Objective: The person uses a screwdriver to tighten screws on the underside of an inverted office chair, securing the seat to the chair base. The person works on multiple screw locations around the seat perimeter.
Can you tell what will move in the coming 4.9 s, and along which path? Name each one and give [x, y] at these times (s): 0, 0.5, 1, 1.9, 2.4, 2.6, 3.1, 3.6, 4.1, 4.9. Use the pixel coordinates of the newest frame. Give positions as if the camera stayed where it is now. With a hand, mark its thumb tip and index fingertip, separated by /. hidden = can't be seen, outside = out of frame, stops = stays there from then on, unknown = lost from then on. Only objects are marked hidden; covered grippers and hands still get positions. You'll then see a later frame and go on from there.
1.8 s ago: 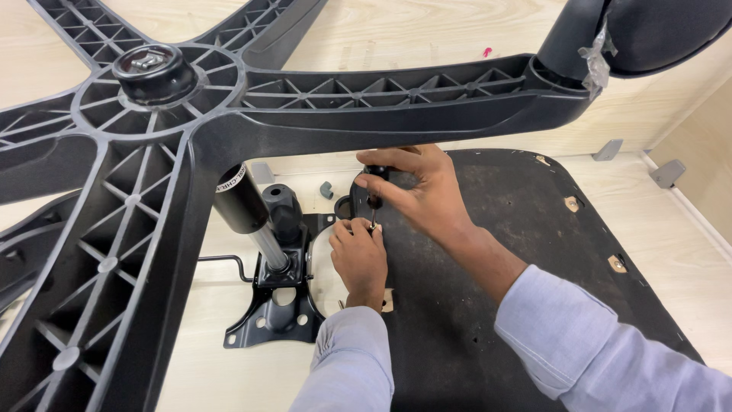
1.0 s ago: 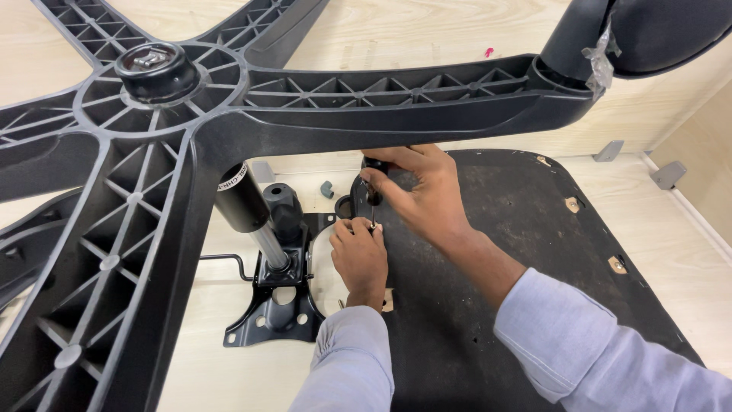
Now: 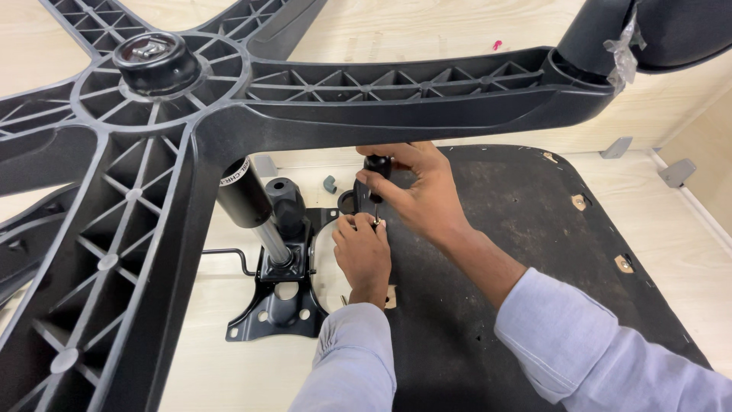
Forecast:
right hand: [362, 179]/[363, 152] [364, 175]/[361, 147] [375, 167]/[376, 142] [371, 172]/[372, 144] [373, 169]/[377, 146] [380, 168]/[383, 139] [386, 164]/[387, 143] [389, 160]/[388, 149] [388, 162]/[384, 141] [378, 165]/[380, 152]

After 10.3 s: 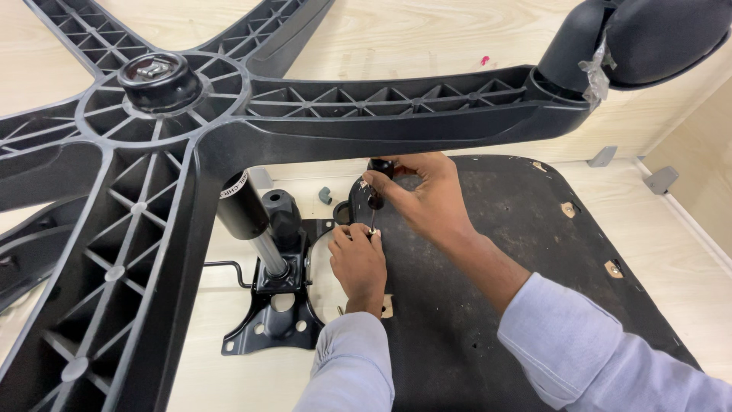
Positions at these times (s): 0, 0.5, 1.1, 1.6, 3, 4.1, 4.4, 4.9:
right hand: [369, 178]/[371, 167] [366, 179]/[369, 163] [368, 176]/[371, 155] [372, 176]/[375, 165] [355, 197]/[355, 170] [382, 182]/[382, 150] [376, 186]/[383, 165] [372, 173]/[376, 159]

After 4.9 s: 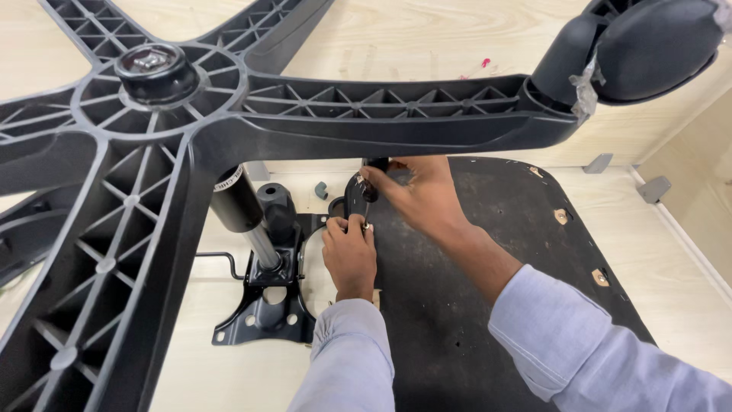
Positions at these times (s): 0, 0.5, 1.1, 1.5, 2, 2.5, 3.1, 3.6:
right hand: [363, 174]/[369, 159] [366, 162]/[370, 150] [369, 170]/[373, 156] [385, 165]/[387, 158] [375, 164]/[376, 152] [362, 171]/[371, 161] [361, 163]/[365, 151] [368, 157]/[370, 153]

